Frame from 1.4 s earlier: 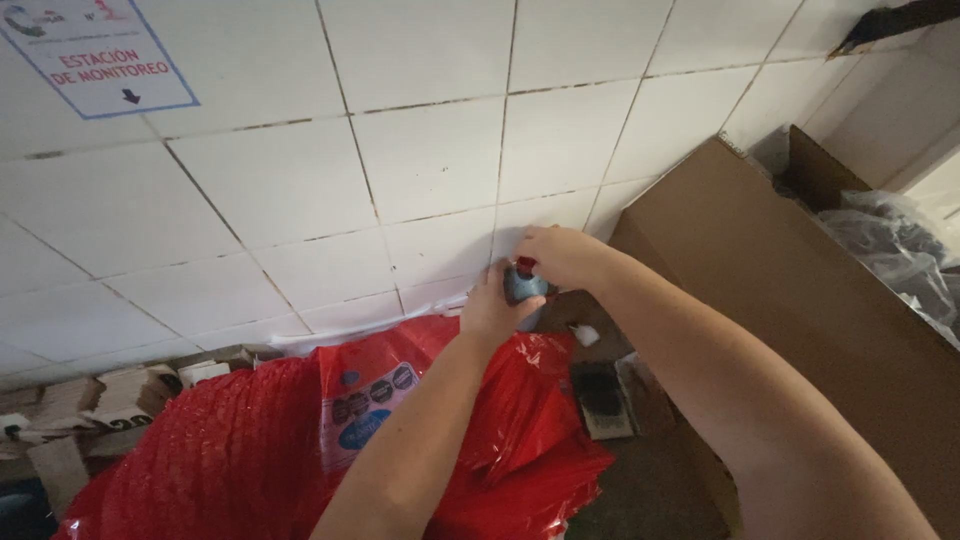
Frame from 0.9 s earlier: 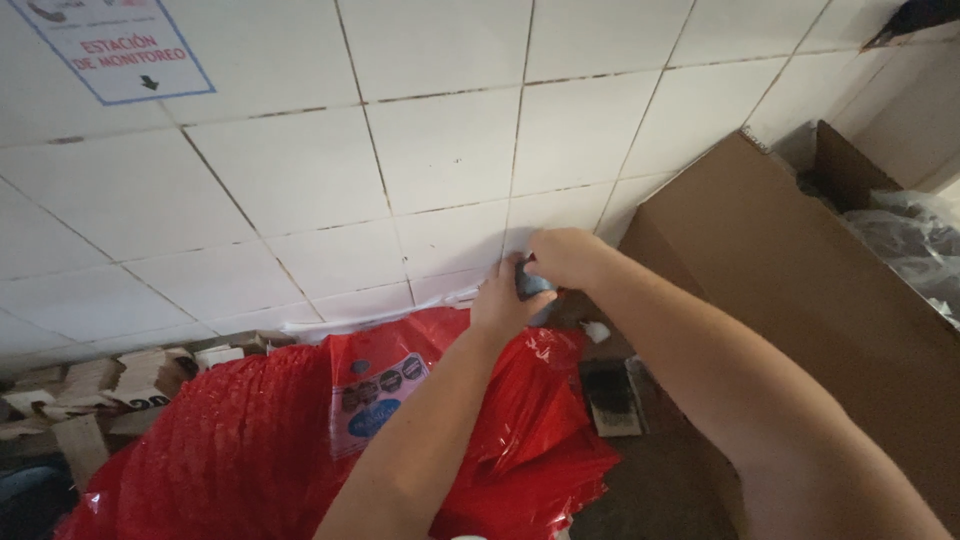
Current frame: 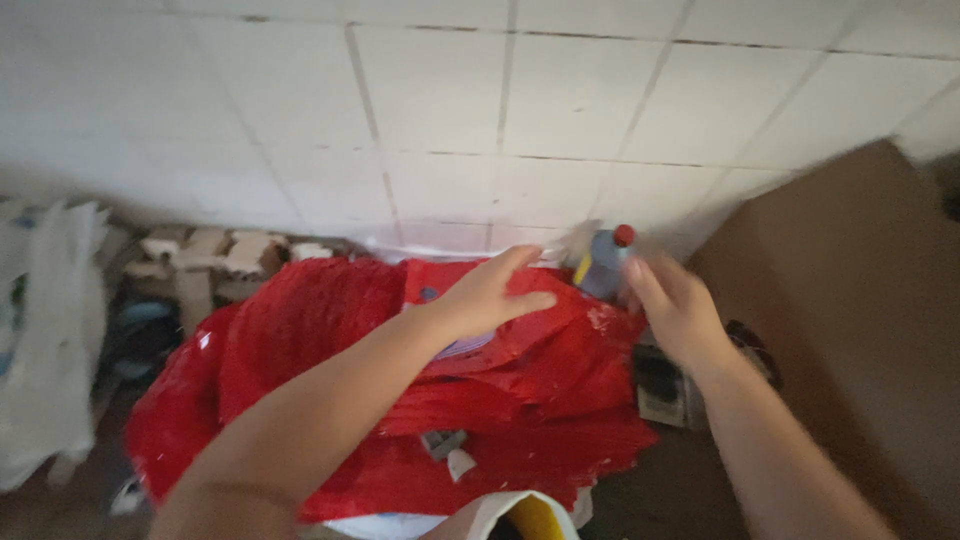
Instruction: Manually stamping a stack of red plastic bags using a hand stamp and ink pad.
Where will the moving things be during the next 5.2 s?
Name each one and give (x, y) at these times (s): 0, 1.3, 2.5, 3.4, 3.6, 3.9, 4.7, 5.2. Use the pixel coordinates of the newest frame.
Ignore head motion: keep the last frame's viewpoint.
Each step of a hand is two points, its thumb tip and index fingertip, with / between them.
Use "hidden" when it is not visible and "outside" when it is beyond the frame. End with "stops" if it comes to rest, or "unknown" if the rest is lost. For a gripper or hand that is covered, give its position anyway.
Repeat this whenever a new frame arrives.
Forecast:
grey hand stamp with red and white handle: (447, 449) (709, 476) (654, 369) (657, 385) (663, 370) (445, 419) (424, 392) (426, 371)
stack of red plastic bags: (405, 387) (393, 390) (386, 389) (388, 385) (393, 388) (392, 384) (382, 385) (374, 381)
left hand: (550, 302)/(539, 251) (413, 369)/(404, 362) (397, 369)/(393, 363) (393, 375)/(385, 371) (377, 397)/(386, 403) (386, 396)/(405, 381) (386, 408)/(407, 379) (396, 408)/(402, 399)
right hand: (632, 266)/(626, 274) (714, 445)/(729, 443) (651, 374)/(669, 349) (663, 388)/(684, 365) (683, 374)/(708, 359) (463, 429)/(485, 385) (464, 396)/(493, 363) (481, 342)/(459, 340)

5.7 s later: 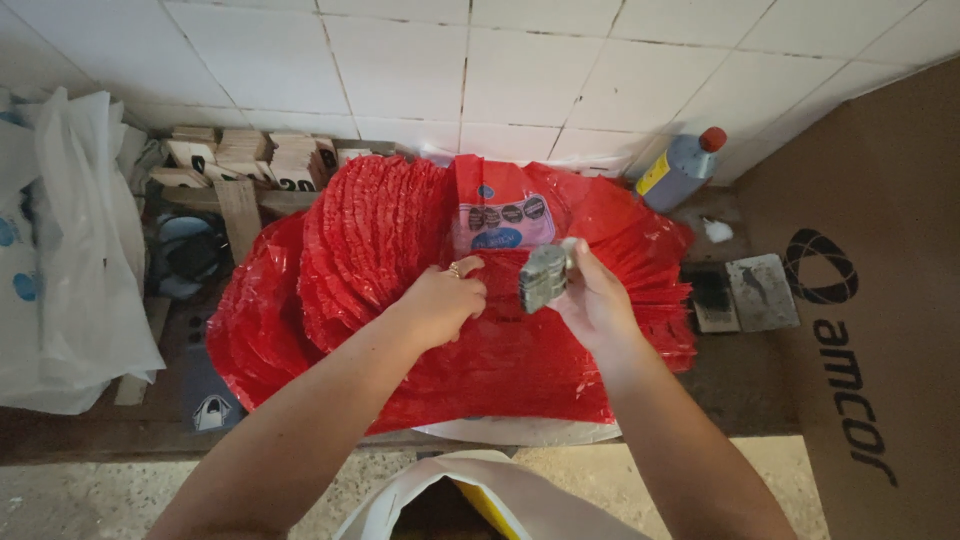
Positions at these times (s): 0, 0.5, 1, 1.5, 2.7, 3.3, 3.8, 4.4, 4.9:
grey hand stamp with red and white handle: (547, 276) (553, 265) (568, 283) (536, 322) (515, 325) (585, 318) (507, 315) (542, 344) (546, 293)
left hand: (467, 336)/(478, 312) (511, 324)/(520, 317) (486, 320)/(487, 318) (482, 299)/(480, 305) (476, 294)/(468, 295) (473, 327)/(469, 318) (478, 323)/(480, 310) (473, 306)/(474, 303) (458, 355)/(468, 331)
right hand: (584, 245)/(564, 253) (590, 230)/(567, 239) (606, 248)/(585, 261) (534, 329)/(555, 292) (510, 337)/(528, 303) (608, 309)/(622, 279) (498, 323)/(513, 287) (541, 349)/(557, 310) (556, 284)/(570, 253)

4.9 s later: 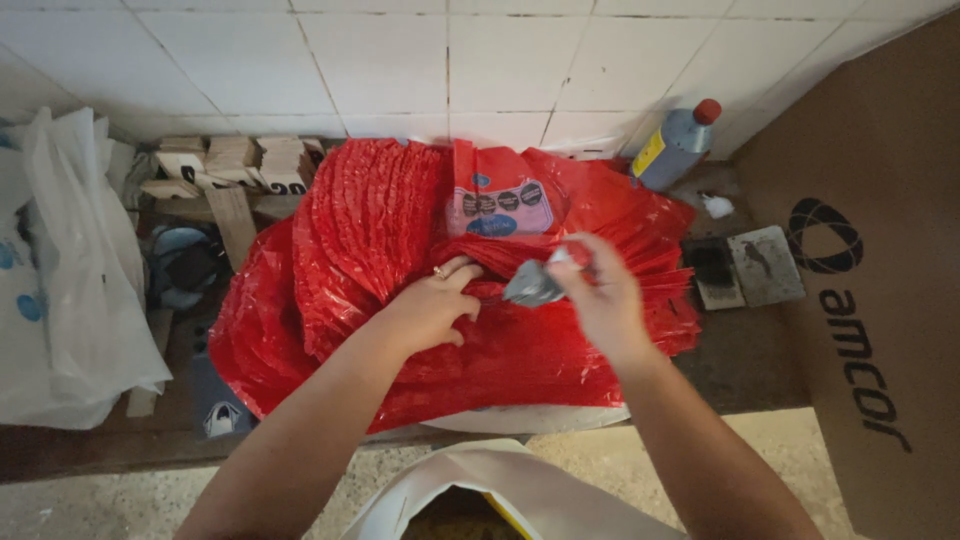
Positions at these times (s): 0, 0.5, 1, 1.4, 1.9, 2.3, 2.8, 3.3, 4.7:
grey hand stamp with red and white handle: (543, 278) (519, 315) (521, 301) (561, 265) (514, 309) (561, 267) (528, 310) (684, 249) (554, 320)
left hand: (460, 345)/(469, 320) (465, 287)/(472, 287) (468, 277)/(470, 274) (466, 320)/(481, 303) (476, 277)/(474, 278) (468, 329)/(471, 310) (479, 286)/(476, 282) (470, 293)/(480, 276) (482, 298)/(481, 296)
right hand: (553, 268)/(566, 235) (516, 325)/(529, 286) (517, 310)/(531, 277) (573, 256)/(592, 225) (509, 320)/(517, 287) (575, 256)/(589, 227) (526, 318)/(538, 286) (701, 248)/(725, 214) (554, 330)/(563, 291)

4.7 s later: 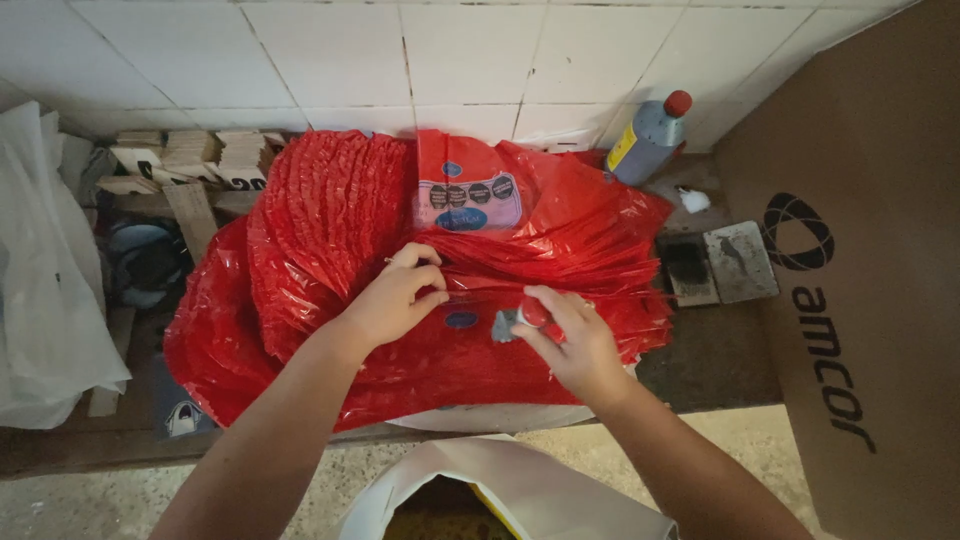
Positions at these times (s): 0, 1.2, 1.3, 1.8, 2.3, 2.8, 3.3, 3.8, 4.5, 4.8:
grey hand stamp with red and white handle: (514, 321) (521, 280) (537, 283) (565, 335) (526, 297) (505, 326) (564, 286) (499, 311) (496, 324) (535, 281)
left hand: (446, 297)/(446, 295) (461, 354)/(467, 325) (458, 347)/(466, 326) (467, 319)/(471, 314) (462, 355)/(468, 333) (463, 307)/(465, 306) (454, 320)/(451, 314) (452, 352)/(454, 341) (455, 328)/(459, 322) (449, 340)/(448, 331)
right hand: (515, 331)/(524, 291) (559, 242)/(546, 247) (577, 245)/(561, 256) (579, 332)/(587, 298) (538, 297)/(549, 260) (505, 339)/(514, 301) (589, 278)/(600, 243) (499, 306)/(503, 274) (495, 333)/(501, 297) (549, 275)/(561, 239)

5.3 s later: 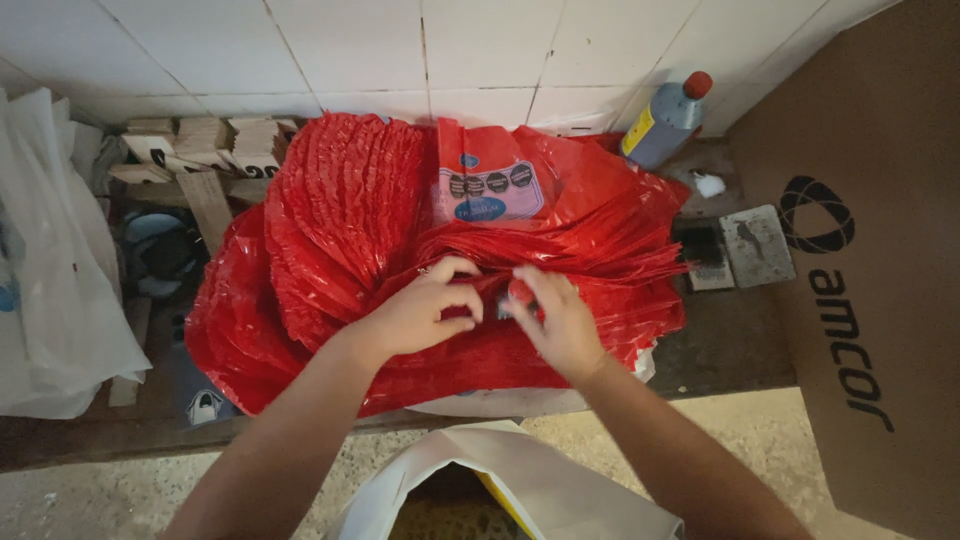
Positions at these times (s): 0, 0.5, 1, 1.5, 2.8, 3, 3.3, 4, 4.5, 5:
grey hand stamp with red and white handle: (511, 300) (551, 304) (530, 278) (762, 223) (504, 303) (539, 290) (526, 267) (559, 300) (526, 272) (513, 315)
left hand: (474, 325)/(479, 317) (466, 297)/(469, 293) (462, 340)/(470, 320) (469, 301)/(467, 305) (466, 285)/(467, 284) (465, 282)/(464, 281) (481, 302)/(475, 291) (461, 305)/(462, 301) (454, 337)/(466, 318) (449, 301)/(456, 291)
right hand: (510, 305)/(515, 273) (565, 303)/(572, 262) (533, 268)/(543, 233) (773, 227)/(796, 199) (502, 314)/(510, 276) (573, 266)/(572, 243) (563, 231)/(543, 227) (571, 295)/(582, 258) (540, 267)/(550, 232) (516, 327)/(522, 290)

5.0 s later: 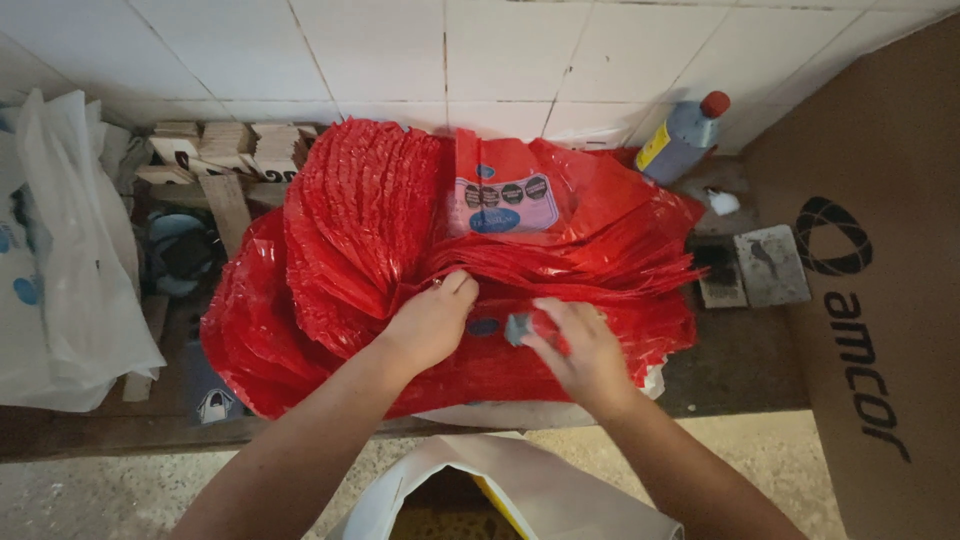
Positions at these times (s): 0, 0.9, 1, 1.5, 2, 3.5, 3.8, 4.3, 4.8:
grey hand stamp with red and white handle: (525, 327) (529, 335) (518, 327) (579, 326) (537, 297) (515, 313) (579, 291) (510, 327) (745, 250)
left hand: (461, 310)/(468, 300) (480, 314)/(483, 304) (487, 327)/(490, 311) (481, 316)/(481, 311) (470, 355)/(481, 334) (466, 354)/(470, 340) (464, 326)/(468, 320) (469, 345)/(471, 303) (468, 314)/(469, 310)
right hand: (528, 339)/(535, 302) (531, 350)/(539, 314) (518, 337)/(524, 303) (600, 327)/(611, 286) (549, 287)/(559, 251) (513, 315)/(517, 280) (608, 288)/(620, 252) (506, 337)/(513, 304) (774, 252)/(800, 222)

